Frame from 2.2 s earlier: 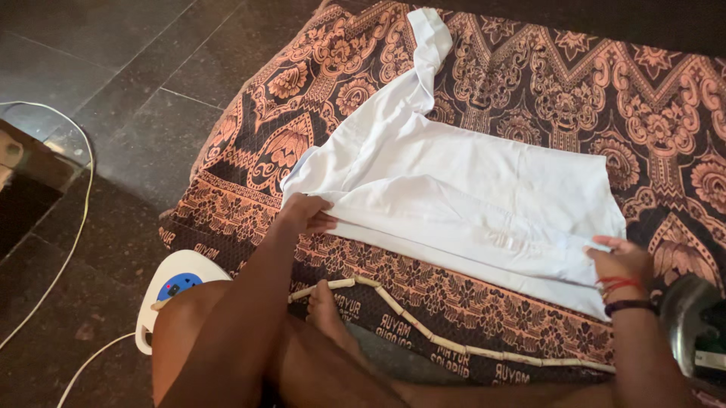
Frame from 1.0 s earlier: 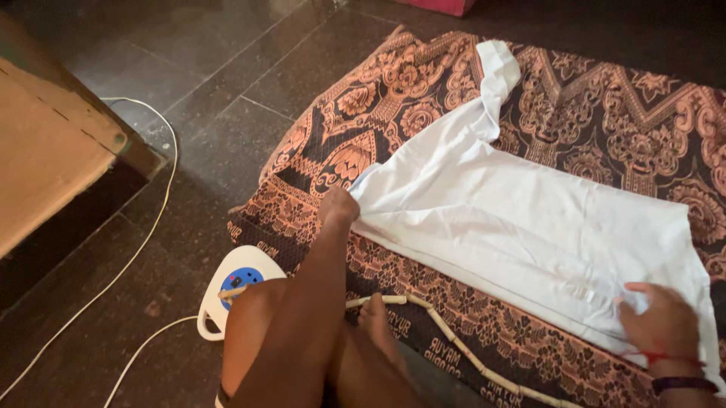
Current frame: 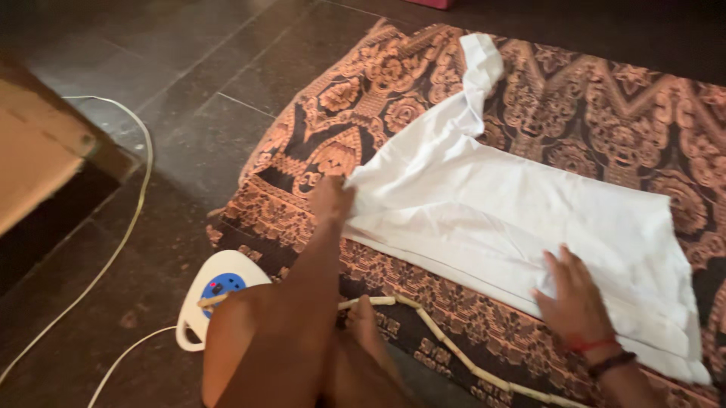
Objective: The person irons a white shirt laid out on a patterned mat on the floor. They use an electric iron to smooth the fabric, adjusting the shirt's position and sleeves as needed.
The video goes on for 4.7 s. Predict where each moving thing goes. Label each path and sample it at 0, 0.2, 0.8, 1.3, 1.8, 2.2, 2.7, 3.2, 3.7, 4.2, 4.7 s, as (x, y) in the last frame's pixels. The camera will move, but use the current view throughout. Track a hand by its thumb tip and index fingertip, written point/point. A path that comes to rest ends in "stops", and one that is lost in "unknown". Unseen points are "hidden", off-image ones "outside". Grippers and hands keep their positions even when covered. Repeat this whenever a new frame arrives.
metal electric iron with black handle: outside outside outside outside outside outside outside outside outside (561, 292) (557, 288)
left hand: (355, 187)/(344, 182) (346, 179)/(340, 168) (440, 216)/(431, 214) (429, 207)/(438, 201) (477, 257)/(478, 221) (461, 244)/(461, 210) (414, 231)/(404, 201) (401, 246)/(401, 215) (438, 270)/(438, 231) (434, 257)/(431, 220) (438, 259)/(440, 219)
right hand: (534, 292)/(548, 253) (526, 295)/(537, 260) (547, 284)/(561, 254) (543, 284)/(549, 255) (528, 290)/(540, 257) (535, 292)/(550, 260) (664, 308)/(709, 287) outside outside (558, 275)/(560, 259) (554, 265)/(557, 249)

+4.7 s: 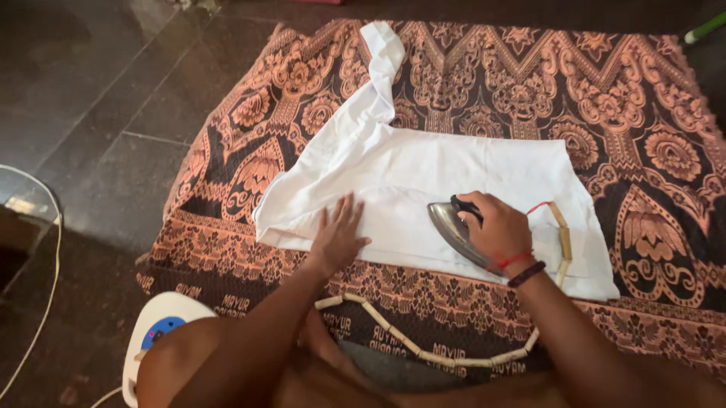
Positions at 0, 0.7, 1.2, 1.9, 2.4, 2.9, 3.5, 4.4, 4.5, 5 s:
white long-sleeved shirt: (427, 193) (427, 193) (427, 193) (427, 193) (418, 192) (421, 194) (413, 189) (404, 192) (403, 192) (413, 184)
metal electric iron with black handle: (465, 233) (451, 225) (438, 229) (409, 218) (400, 218) (404, 220) (397, 214) (358, 229) (357, 228) (339, 219)
left hand: (368, 237)/(362, 199) (365, 241)/(379, 213) (365, 237)/(374, 207) (315, 212)/(316, 196) (301, 223)/(290, 205) (299, 211)/(285, 201) (312, 211)/(296, 193) (295, 211)/(282, 199) (295, 221)/(278, 206) (268, 201)/(264, 202)
right hand: (461, 213)/(460, 199) (450, 207)/(453, 197) (433, 213)/(434, 201) (398, 195)/(405, 183) (390, 203)/(394, 187) (393, 206)/(406, 196) (387, 199)/(397, 191) (344, 217)/(349, 206) (343, 213)/(348, 203) (323, 207)/(331, 199)

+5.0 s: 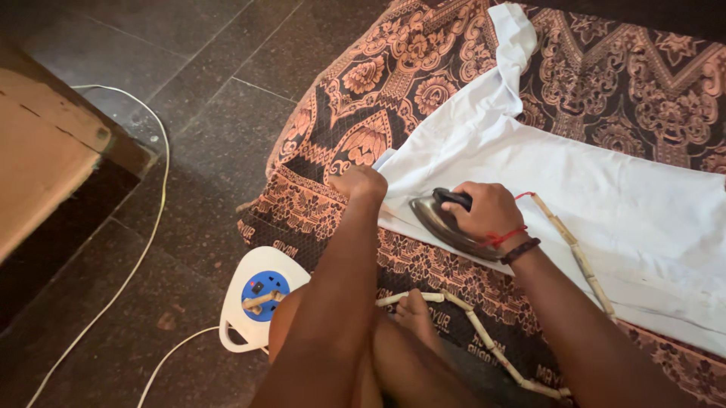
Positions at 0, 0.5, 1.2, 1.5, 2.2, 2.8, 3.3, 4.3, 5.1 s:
white long-sleeved shirt: (552, 207) (554, 203) (552, 202) (557, 202) (561, 221) (579, 218) stops
metal electric iron with black handle: (451, 222) (436, 224) (421, 221) (418, 221) (513, 239) (546, 246) (538, 249) (527, 239) (532, 228)
left hand: (370, 182)/(363, 182) (372, 197)/(363, 188) (364, 181)/(360, 185) (366, 193)/(361, 190) (365, 193)/(354, 193) (439, 192)/(430, 175) (483, 198)/(471, 195) (485, 193)/(472, 190) (473, 211)/(457, 224)
right hand: (445, 207)/(453, 200) (428, 210)/(437, 202) (415, 207)/(425, 199) (412, 207)/(422, 200) (511, 217)/(523, 212) (547, 216)/(565, 216) (537, 221)/(552, 223) (528, 214)/(540, 214) (532, 198)/(545, 204)

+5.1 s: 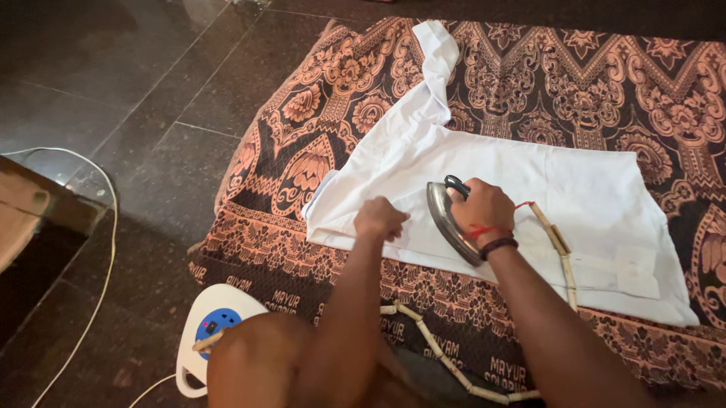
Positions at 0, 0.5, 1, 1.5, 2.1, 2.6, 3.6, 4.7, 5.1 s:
white long-sleeved shirt: (485, 202) (480, 209) (480, 208) (475, 207) stops
metal electric iron with black handle: (456, 220) (442, 235) (429, 227) (439, 221) (494, 238) (549, 268) (546, 269) (655, 303) (695, 303)
left hand: (409, 214)/(396, 229) (376, 208)/(380, 234) (374, 206)/(378, 232) (386, 218)/(380, 233) (388, 219)/(382, 234) (445, 220)/(435, 207) (474, 241)/(465, 205) (456, 239)/(448, 208) (478, 243)/(467, 209)
right hand: (450, 193)/(464, 197) (434, 216)/(444, 212) (419, 206)/(432, 204) (429, 188)/(446, 192) (488, 202)/(498, 222) (546, 235)/(555, 254) (551, 242)/(563, 252) (656, 267)/(664, 287) (715, 269)/(718, 281)

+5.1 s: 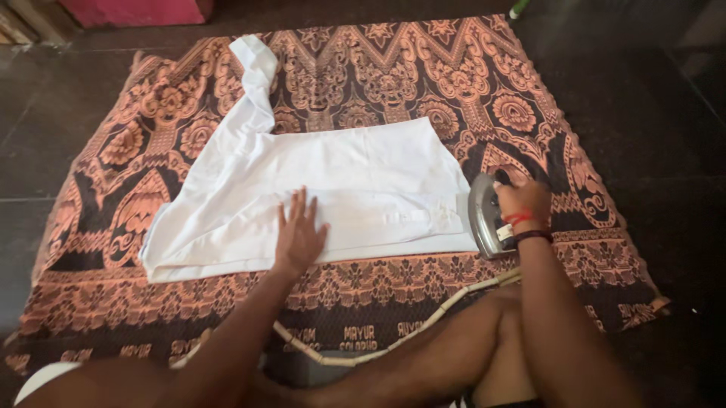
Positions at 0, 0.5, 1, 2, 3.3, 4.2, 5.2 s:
metal electric iron with black handle: (495, 214) (437, 205) (444, 203) (440, 197) (309, 214) (283, 211) (291, 212)
left hand: (328, 223)/(311, 195) (375, 241)/(371, 209) (375, 245)/(366, 212) (174, 122)/(157, 116) (215, 233)/(214, 230) (244, 220)/(234, 213) (241, 222)/(233, 230)
right hand: (497, 184)/(504, 192) (432, 187)/(439, 182) (439, 174)/(452, 177) (431, 172)/(445, 170) (301, 206)/(313, 195) (266, 188)/(286, 189) (273, 185)/(292, 192)

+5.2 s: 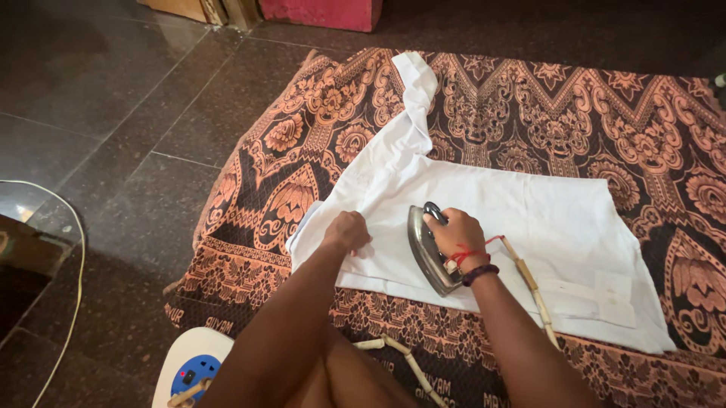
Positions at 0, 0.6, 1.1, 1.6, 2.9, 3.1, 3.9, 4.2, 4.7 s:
metal electric iron with black handle: (434, 248) (487, 272) (557, 303) (576, 310) outside outside outside outside outside
left hand: (370, 238)/(359, 243) (365, 235)/(360, 236) (368, 232)/(360, 227) (462, 273)/(455, 239) (466, 271)/(457, 233) (465, 269)/(458, 232) (492, 313)/(501, 283) (491, 305)/(500, 293) (492, 282)/(494, 281)
right hand: (426, 215)/(439, 227) (479, 235)/(495, 245) (540, 259)/(556, 268) (545, 261)/(561, 270) outside outside outside (596, 286)/(602, 264) (592, 282)/(599, 272)

